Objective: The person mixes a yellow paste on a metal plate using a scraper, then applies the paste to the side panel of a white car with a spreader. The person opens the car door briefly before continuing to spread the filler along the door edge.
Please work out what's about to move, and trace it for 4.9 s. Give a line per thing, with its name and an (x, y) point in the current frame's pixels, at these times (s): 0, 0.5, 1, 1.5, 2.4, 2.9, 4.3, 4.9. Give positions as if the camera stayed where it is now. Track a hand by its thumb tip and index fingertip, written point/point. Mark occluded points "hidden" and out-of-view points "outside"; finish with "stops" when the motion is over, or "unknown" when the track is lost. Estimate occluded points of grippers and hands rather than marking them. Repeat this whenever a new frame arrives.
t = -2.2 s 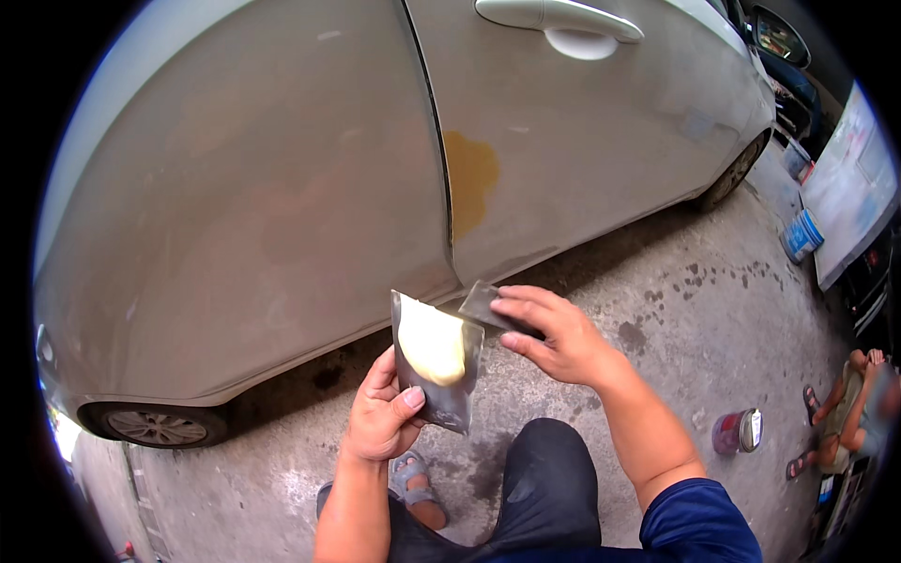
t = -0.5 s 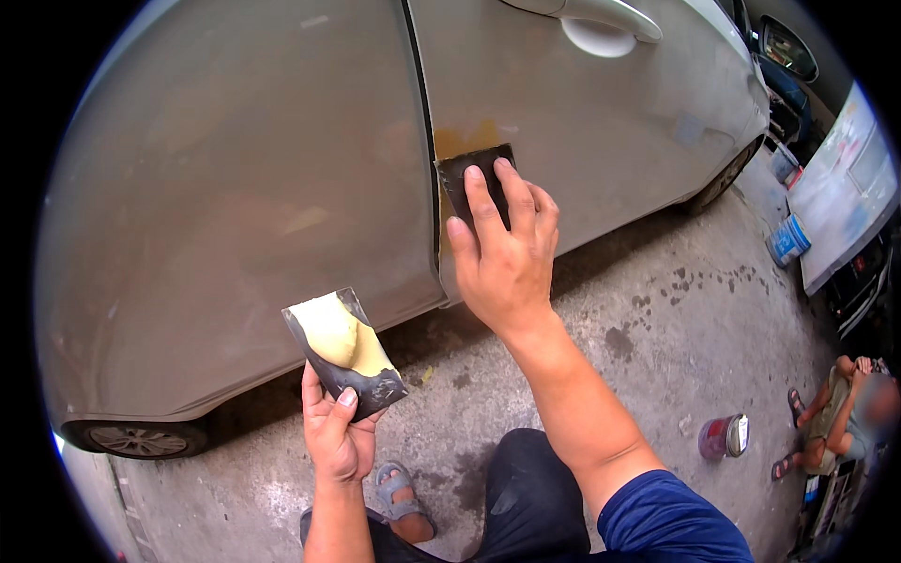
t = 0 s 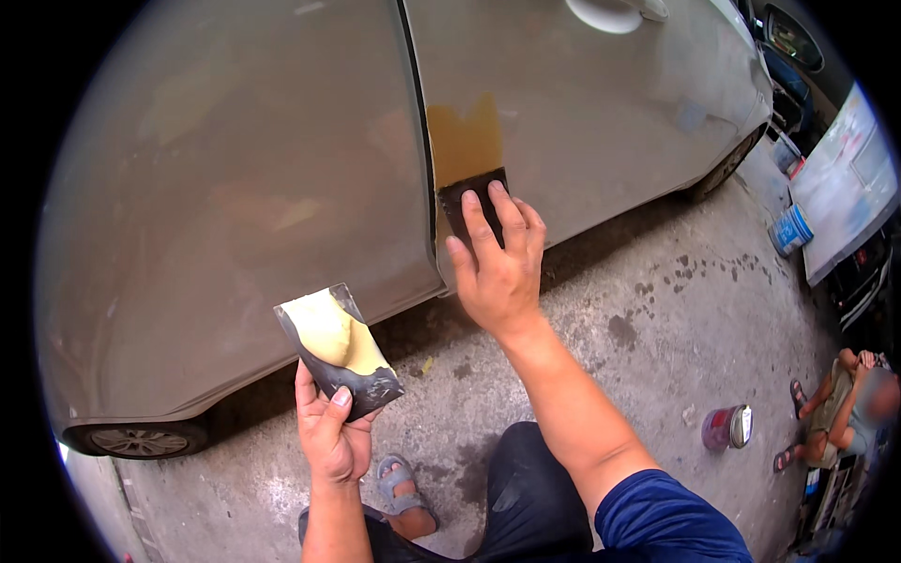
dark metal spreader: (477, 211) (473, 243) (472, 149) (478, 204) (469, 262) (441, 369) (476, 245) (442, 359)
right hand: (457, 243)/(467, 199) (457, 267)/(465, 232) (457, 192)/(463, 134) (456, 233)/(463, 190) (456, 288)/(460, 257) (450, 407)/(435, 377) (465, 270)/(473, 231) (462, 389)/(452, 348)

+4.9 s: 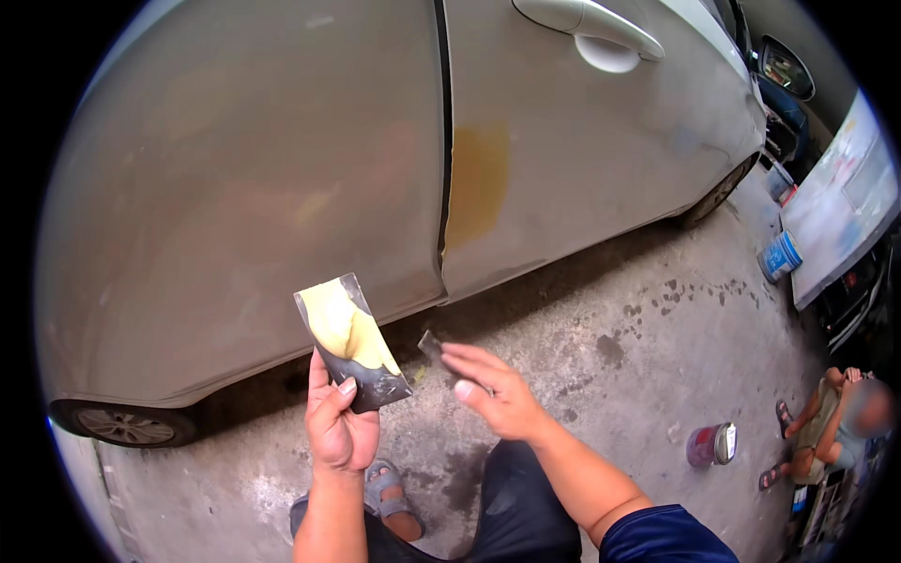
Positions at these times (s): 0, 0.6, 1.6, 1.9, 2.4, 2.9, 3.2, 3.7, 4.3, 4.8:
metal plate with yellow filler: (352, 342) (354, 343) (343, 347) (353, 351) (351, 348) (387, 386) (394, 377) (369, 376) (394, 428) (401, 442)
dark metal spreader: (443, 356) (479, 143) (453, 275) (452, 327) (450, 295) (447, 257) (445, 236) (437, 292) (392, 356) (396, 370)
left hand: (351, 385)/(333, 329) (353, 381)/(338, 331) (342, 387)/(326, 337) (351, 390)/(336, 341) (348, 388)/(335, 335) (374, 422)/(376, 374) (376, 408)/(382, 364) (352, 405)/(360, 361) (357, 444)/(386, 405) (362, 463)/(389, 420)
right hand: (461, 385)/(453, 346) (500, 186)/(497, 152) (468, 305)/(470, 285) (463, 350)/(465, 319) (477, 395)/(464, 366) (455, 293)/(453, 248) (445, 270)/(453, 232) (430, 322)/(441, 299) (437, 332)/(439, 309) (494, 209)/(487, 174)

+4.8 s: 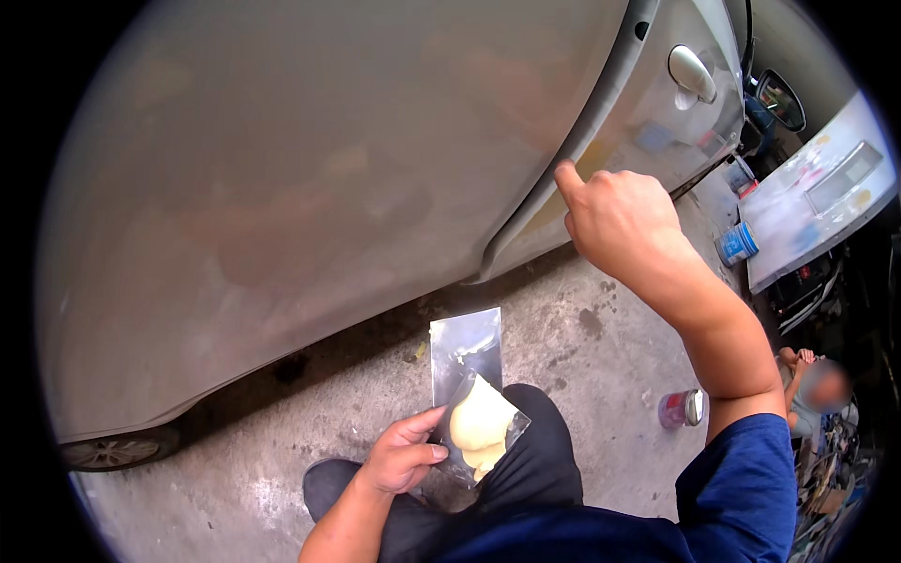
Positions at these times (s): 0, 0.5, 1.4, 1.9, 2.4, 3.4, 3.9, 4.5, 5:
metal plate with yellow filler: (481, 426) (482, 441) (529, 366) (578, 355) (538, 384) (425, 356) (418, 378) stops
dark metal spreader: (466, 355) (462, 362) (601, 373) (582, 387) (610, 357) (532, 304) (497, 275) (497, 284) (511, 275)
left hand: (443, 456)/(462, 406) (450, 473)/(462, 419) (533, 407)/(513, 354) (569, 397)/(566, 361) (520, 387)/(519, 358) (425, 382)/(402, 347) (420, 404)/(397, 371) stops
right hand: (592, 210)/(581, 175) (500, 286)/(495, 259) (611, 372)/(600, 355) (594, 377)/(581, 355) (618, 384)/(615, 366) (528, 327)/(534, 300) (489, 298)/(496, 275) (489, 310)/(494, 284) unknown

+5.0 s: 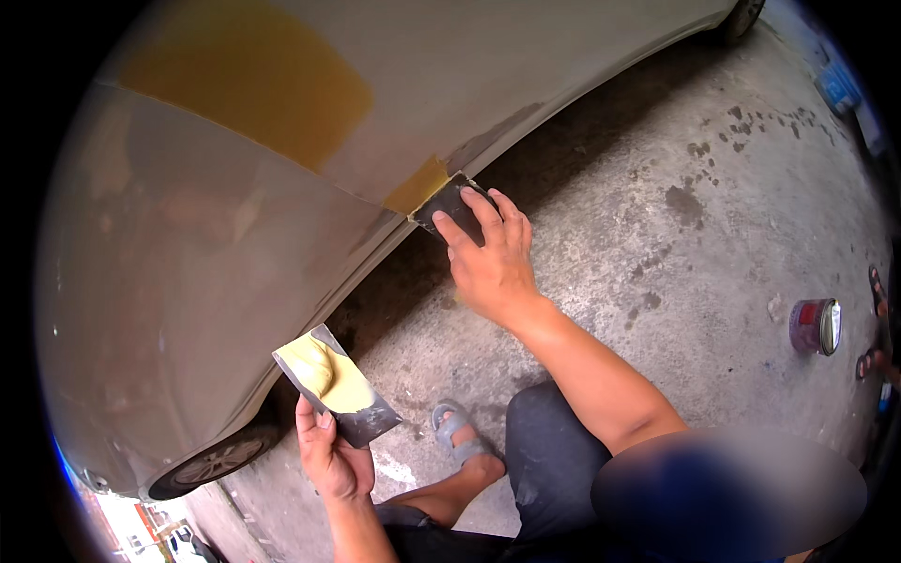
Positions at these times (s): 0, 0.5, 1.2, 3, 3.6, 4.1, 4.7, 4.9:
metal plate with yellow filler: (335, 384) (338, 381) (345, 376) (342, 363) (344, 370) (345, 367) stops
dark metal spreader: (464, 189) (480, 168) (512, 167) (458, 208) (428, 206) (459, 186) (492, 170) (506, 150)
left hand: (327, 418)/(314, 377) (328, 412)/(316, 372) (334, 407)/(321, 367) (353, 410)/(319, 365) (351, 412)/(321, 370) (351, 410)/(320, 369) (353, 409)/(322, 364) (352, 407)/(324, 360)

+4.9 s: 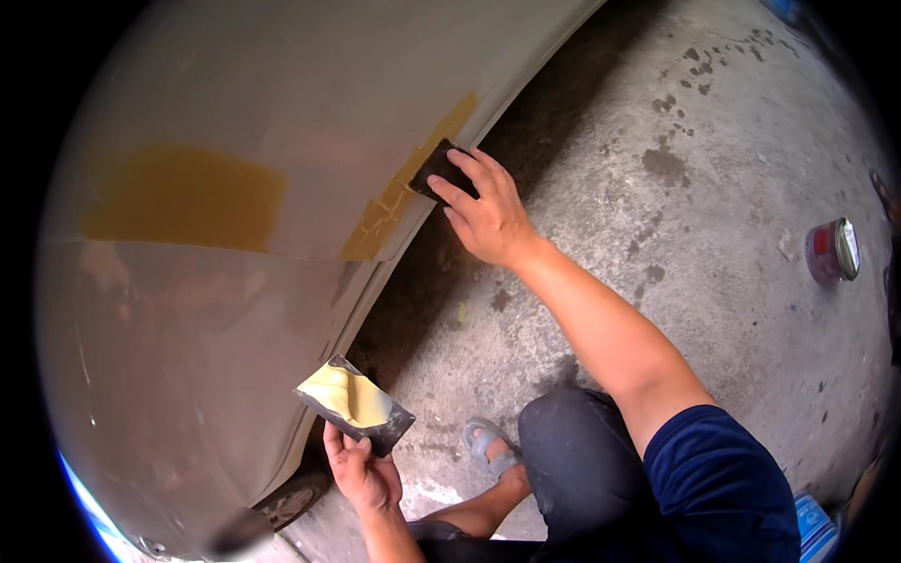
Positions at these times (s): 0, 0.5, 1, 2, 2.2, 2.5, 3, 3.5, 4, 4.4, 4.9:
dark metal spreader: (445, 173) (452, 182) (472, 130) (385, 233) (401, 246) (400, 251) (408, 240) (408, 243) (435, 212) (451, 183) (469, 145)
left hand: (364, 444)/(332, 406) (366, 442)/(335, 405) (369, 442)/(336, 404) (371, 441)/(339, 405) (368, 443)/(337, 408) (367, 446)/(336, 409) (367, 445)/(338, 409) (368, 447)/(340, 412) (374, 443)/(346, 406) stops
right hand: (455, 210)/(435, 185) (462, 214)/(443, 186) (480, 171)/(467, 136) (411, 267)/(380, 245) (417, 281)/(387, 257) (417, 281)/(390, 259) (423, 265)/(403, 250) (423, 264)/(405, 253) (442, 238)/(428, 218) (456, 212)/(445, 187) (474, 177)/(467, 149)

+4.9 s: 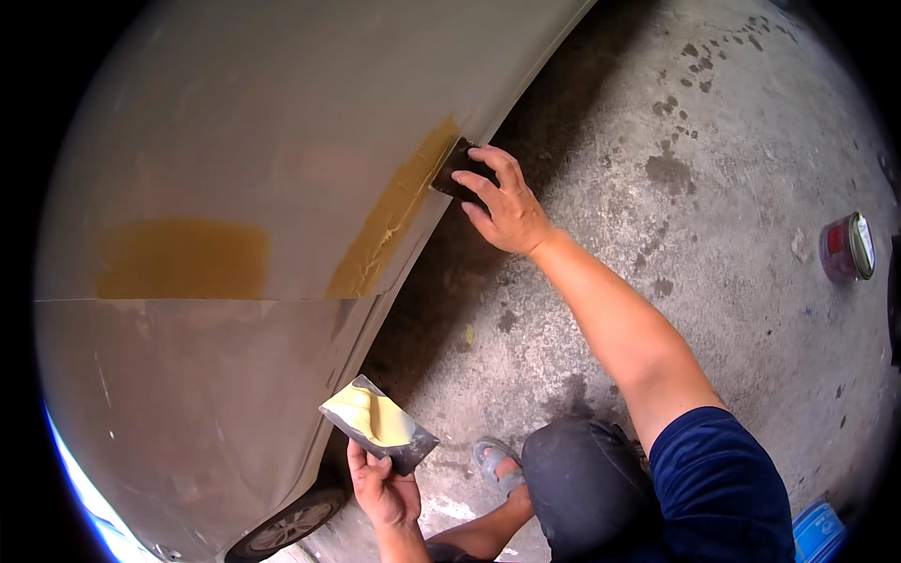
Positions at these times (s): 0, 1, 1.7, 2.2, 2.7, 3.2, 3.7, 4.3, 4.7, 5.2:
metal plate with yellow filler: (377, 424) (356, 393) (435, 399) (435, 441) (362, 403) (408, 391) (480, 427) (421, 375) (419, 366) (215, 388)
dark metal spreader: (463, 170) (525, 323) (451, 368) (442, 404) (483, 354) (482, 444) (585, 445) (496, 428) (486, 402) (515, 187)
left hand: (386, 460)/(357, 423) (384, 441)/(337, 398) (422, 439)/(413, 411) (411, 457)/(404, 423) (357, 431)/(348, 401) (401, 418)/(394, 380) (449, 440)/(459, 395) (408, 402)/(402, 361) (412, 413)/(403, 365) (223, 418)/(198, 395)
right hand: (471, 201)/(460, 175) (543, 352)/(514, 318) (493, 385)/(454, 320) (500, 419)/(438, 415) (495, 364)/(487, 322) (519, 474)/(487, 442) (585, 449)/(589, 424) (523, 448)/(496, 429) (500, 429)/(469, 410) (526, 214)/(525, 188)

